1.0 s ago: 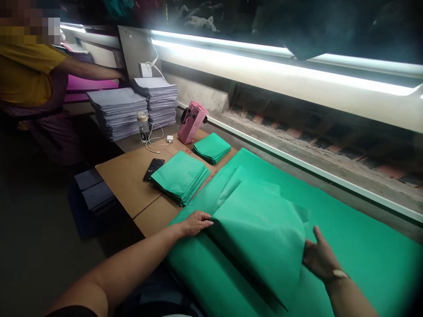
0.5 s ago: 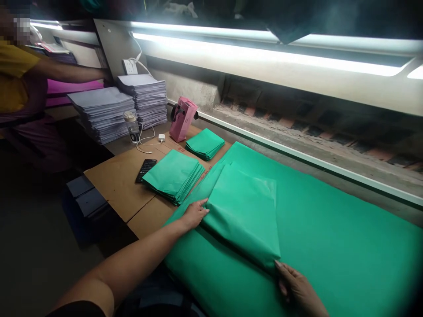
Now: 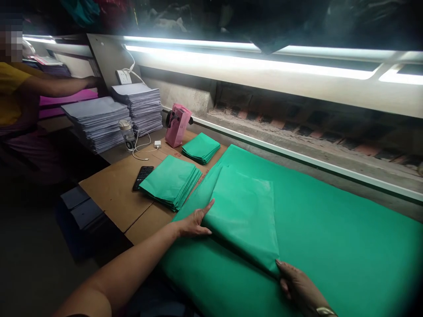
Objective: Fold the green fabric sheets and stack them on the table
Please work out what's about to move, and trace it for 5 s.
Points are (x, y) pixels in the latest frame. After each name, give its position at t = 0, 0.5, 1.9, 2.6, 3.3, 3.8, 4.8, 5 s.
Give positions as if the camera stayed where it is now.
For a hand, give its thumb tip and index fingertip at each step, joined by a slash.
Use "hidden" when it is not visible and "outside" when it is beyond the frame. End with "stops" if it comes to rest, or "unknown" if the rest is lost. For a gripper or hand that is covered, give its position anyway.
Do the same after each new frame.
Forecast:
green fabric sheet: (243, 216) (241, 215) (242, 215) (242, 212) (241, 213) (240, 215) (251, 242) (257, 230)
left hand: (212, 235)/(212, 201) (207, 231)/(205, 200) (212, 201)/(213, 189) (218, 206)/(221, 198) (214, 253)/(223, 228) (204, 237)/(217, 226) (214, 225)/(212, 228) (220, 218)/(209, 220)
right hand: (275, 259)/(278, 270) (274, 257)/(277, 271) (273, 258)/(275, 269) (273, 257)/(282, 255) (257, 281)/(260, 259) (266, 184)/(271, 181) (288, 284)/(281, 281) (287, 267)/(295, 286)

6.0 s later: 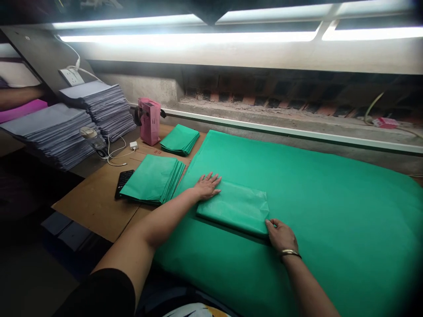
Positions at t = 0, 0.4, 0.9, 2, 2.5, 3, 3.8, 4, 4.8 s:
green fabric sheet: (235, 207) (235, 209) (236, 210) (230, 204) (214, 159) (147, 178) stops
green fabric sheet: (294, 216) (294, 216) (294, 216) (294, 216) (318, 223) (347, 231) (301, 209) (283, 214) (240, 211)
left hand: (220, 192)/(221, 179) (219, 193)/(219, 180) (220, 187)/(219, 180) (204, 220)/(219, 215) (185, 175)/(185, 175) (144, 177)/(141, 171) (255, 216)/(259, 197) (230, 222)/(233, 205) (179, 213)/(181, 198)
right hand: (268, 221)/(267, 226) (223, 198)/(228, 189) (211, 200)/(219, 188) outside unknown

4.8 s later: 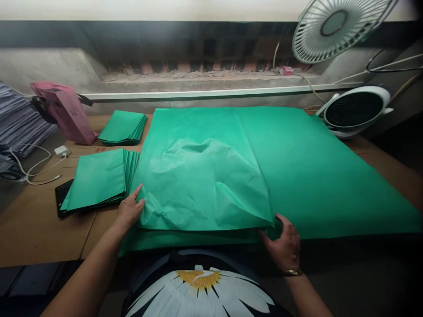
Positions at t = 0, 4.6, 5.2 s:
green fabric sheet: (205, 176) (200, 171) (216, 171)
left hand: (142, 199)/(140, 185) (155, 203)/(153, 186) (155, 192)/(151, 180)
right hand: (260, 228)/(276, 214) (231, 122)/(238, 121) (284, 224)/(294, 232)

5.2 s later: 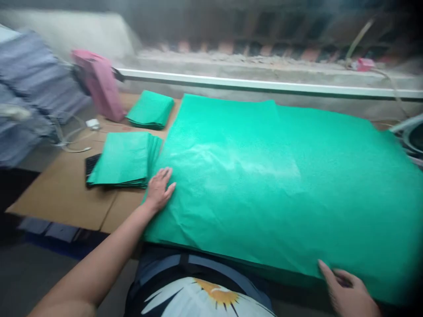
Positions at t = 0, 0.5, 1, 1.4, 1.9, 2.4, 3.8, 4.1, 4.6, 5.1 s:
green fabric sheet: (241, 176) (223, 175) (192, 164) (191, 170) (207, 173) (204, 175) (203, 171) (203, 168) (206, 162) (200, 171)
left hand: (175, 185)/(173, 172) (174, 182)/(173, 171) (173, 176)/(172, 174) (170, 179)/(172, 172) (239, 244)/(242, 220) (182, 195)/(186, 183) (170, 200)/(171, 183) (168, 204)/(173, 183) (167, 198)/(173, 181) (165, 201)/(169, 181)
right hand: (320, 261)/(328, 271) (217, 213)/(224, 219) (156, 221)/(159, 222) (182, 192)/(190, 197) (228, 197)/(233, 202) (188, 224)/(196, 232) (225, 191)/(232, 177) (214, 204)/(211, 184) (221, 125)/(228, 118) (220, 273)/(205, 247)

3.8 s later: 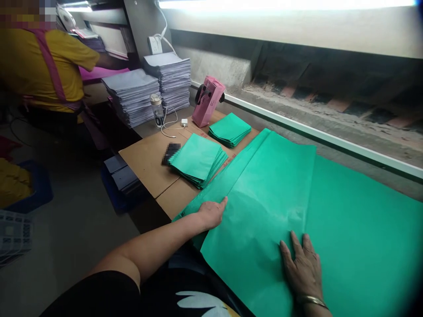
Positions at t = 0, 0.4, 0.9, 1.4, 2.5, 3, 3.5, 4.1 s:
green fabric sheet: (264, 207) (267, 205) (267, 200) (263, 206) (313, 227) (289, 217) (282, 212) (288, 210)
left hand: (219, 213)/(226, 198) (216, 215)/(228, 200) (219, 210)/(232, 199) (216, 211)/(227, 196) (243, 218)/(239, 216) (248, 216)/(244, 191) (239, 206)/(241, 190) (254, 214)/(255, 199)
right hand: (283, 244)/(292, 234) (264, 249)/(268, 226) (298, 172)/(307, 168) outside/(238, 286) outside/(368, 226) (325, 275)/(324, 289) (327, 255)/(317, 260) (331, 258)/(332, 265)

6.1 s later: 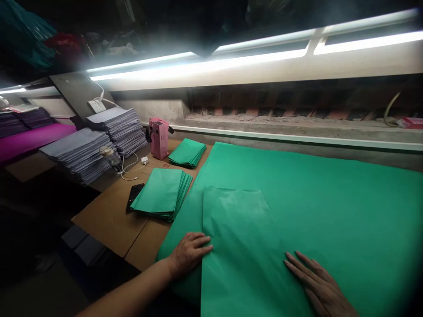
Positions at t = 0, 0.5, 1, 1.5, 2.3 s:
green fabric sheet: (241, 255) (241, 259) (245, 230) (246, 232) (243, 228)
left hand: (204, 258)/(213, 252) (204, 245)/(208, 245) (214, 222)/(202, 228) (223, 208)/(225, 196) (226, 207)/(228, 196)
right hand: (304, 285)/(286, 264) (292, 286)/(282, 272) (285, 259)/(299, 278) (285, 260)/(296, 278) (249, 210)/(257, 203)

